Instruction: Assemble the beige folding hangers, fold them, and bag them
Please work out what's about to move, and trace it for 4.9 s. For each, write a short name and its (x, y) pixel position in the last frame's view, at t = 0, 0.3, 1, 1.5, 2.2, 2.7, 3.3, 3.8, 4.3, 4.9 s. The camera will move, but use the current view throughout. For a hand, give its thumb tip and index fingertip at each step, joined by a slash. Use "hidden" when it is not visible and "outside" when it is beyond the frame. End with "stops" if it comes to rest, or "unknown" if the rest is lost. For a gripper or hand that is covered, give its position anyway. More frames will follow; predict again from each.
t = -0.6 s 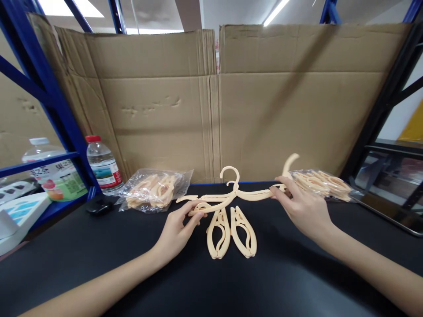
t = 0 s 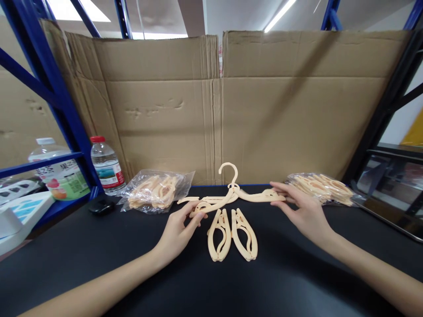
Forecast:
beige folding hanger: (235, 193) (236, 200) (238, 244) (237, 238) (238, 247) (238, 247) (256, 213) (264, 226) (261, 227) (258, 223)
beige folding hanger: (219, 236) (219, 236) (219, 236) (219, 236) (219, 236) (219, 236) (219, 236) (219, 236) (220, 227) (219, 224)
left hand: (204, 212)/(206, 205) (205, 207)/(203, 205) (224, 223)/(220, 226) (228, 233)/(226, 223) (231, 236)/(229, 223) (230, 237)/(229, 225) (227, 260)/(246, 241) (225, 264)/(243, 250) (222, 256)/(240, 249) (222, 251)/(237, 245)
right hand: (274, 199)/(270, 186) (273, 199)/(267, 191) (256, 231)/(252, 235) (255, 249)/(238, 230) (259, 259)/(239, 244) (259, 257)/(240, 244) (266, 218)/(254, 207) (274, 240)/(266, 222) (267, 249)/(248, 231) (264, 246)/(247, 228)

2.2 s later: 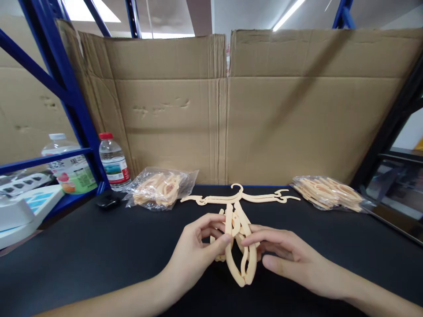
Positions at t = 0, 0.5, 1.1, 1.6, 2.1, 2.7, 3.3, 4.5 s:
beige folding hanger: (241, 248) (241, 248) (260, 215) (267, 228) (264, 229) (261, 225) stops
beige folding hanger: (219, 240) (219, 240) (219, 240) (219, 240) (224, 226) (222, 224) (216, 233) (216, 233)
left hand: (234, 237)/(232, 224) (234, 238)/(233, 226) (229, 261)/(249, 243) (227, 264)/(246, 252) (224, 257)/(243, 251) (224, 251)/(240, 246) (202, 216)/(209, 216) (202, 216)/(210, 216)
right hand: (263, 261)/(243, 246) (264, 259)/(244, 245) (271, 220)/(258, 208) (277, 243)/(270, 224) (271, 252)/(251, 233) (267, 249)/(250, 229) (279, 203)/(270, 198) (275, 202)/(273, 205)

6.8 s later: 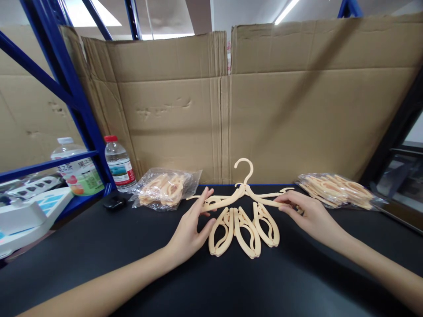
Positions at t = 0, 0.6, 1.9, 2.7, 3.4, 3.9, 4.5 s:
beige folding hanger: (245, 189) (242, 191) (242, 190) (249, 241) (246, 248) (247, 248) (254, 247)
left hand: (212, 218)/(210, 188) (208, 211)/(213, 198) (209, 211)/(213, 198) (223, 213)/(220, 214) (235, 230)/(231, 226) (240, 235)/(234, 229) (240, 239)/(242, 224)
right hand: (280, 204)/(275, 205) (286, 202)/(278, 199) (285, 203)/(277, 188) (281, 212)/(276, 195) (267, 256)/(247, 238) (271, 268)/(252, 248) (273, 254)/(251, 237)

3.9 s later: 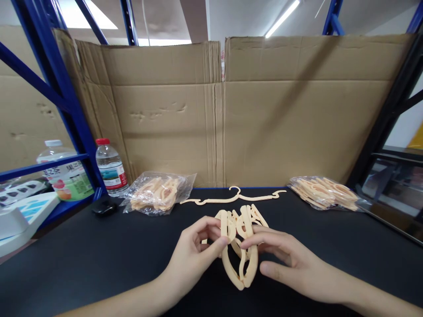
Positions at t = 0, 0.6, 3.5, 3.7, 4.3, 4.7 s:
beige folding hanger: (239, 252) (246, 251) (271, 221) stops
left hand: (232, 238)/(226, 232) (231, 242)/(234, 228) (217, 242)/(225, 224) (203, 215)/(207, 213) (208, 222)/(214, 223) (209, 225)/(215, 226)
right hand: (261, 269)/(243, 251) (262, 256)/(242, 240) unknown

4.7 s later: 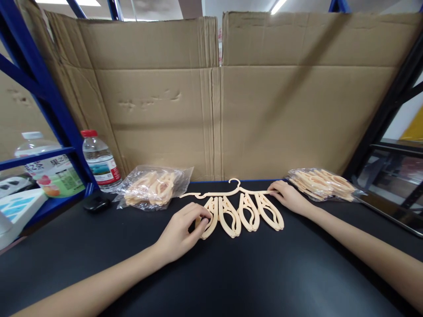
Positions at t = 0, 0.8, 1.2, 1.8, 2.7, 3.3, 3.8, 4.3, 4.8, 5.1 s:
beige folding hanger: (239, 189) (257, 151) (248, 175) (230, 193) (231, 193) (234, 197) (234, 201) (240, 244) stops
left hand: (207, 220)/(213, 221) (195, 205)/(196, 196) (197, 205)/(192, 186) (203, 217)/(214, 203) (205, 217)/(215, 205) (206, 217)/(212, 205) (208, 212)/(200, 203) (217, 221)/(214, 216) (227, 232)/(222, 224) (226, 232)/(222, 221)
right hand: (270, 190)/(269, 194) (292, 176)/(289, 173) (285, 192)/(281, 191) (276, 206)/(268, 201) (287, 203)/(272, 191) (283, 202)/(270, 195) (278, 202)/(268, 193) (274, 210)/(275, 203) (264, 258)/(244, 242) (263, 262)/(241, 234)

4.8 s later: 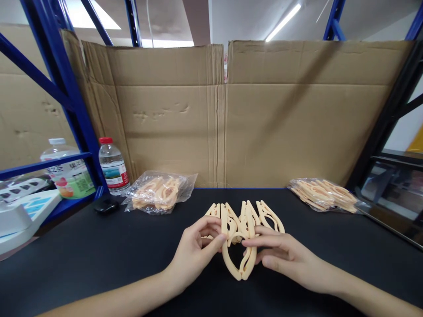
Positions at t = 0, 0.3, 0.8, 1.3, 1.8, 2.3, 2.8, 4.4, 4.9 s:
beige folding hanger: (239, 247) (239, 244) (241, 250) (239, 241) (241, 247) (292, 205) (283, 212) (273, 198) (273, 198)
left hand: (229, 235)/(225, 228) (228, 235)/(225, 225) (233, 247)/(235, 227) (229, 238)/(227, 222) (232, 244)/(233, 225) (228, 243)/(234, 218) (223, 246)/(234, 231) (216, 231)/(226, 215) (212, 224)/(223, 213)
right hand: (263, 260)/(244, 245) (262, 265)/(243, 238) (266, 285)/(242, 245) (264, 270)/(245, 242) (266, 276)/(242, 242) (287, 197)/(281, 203) (281, 210)/(285, 215) unknown

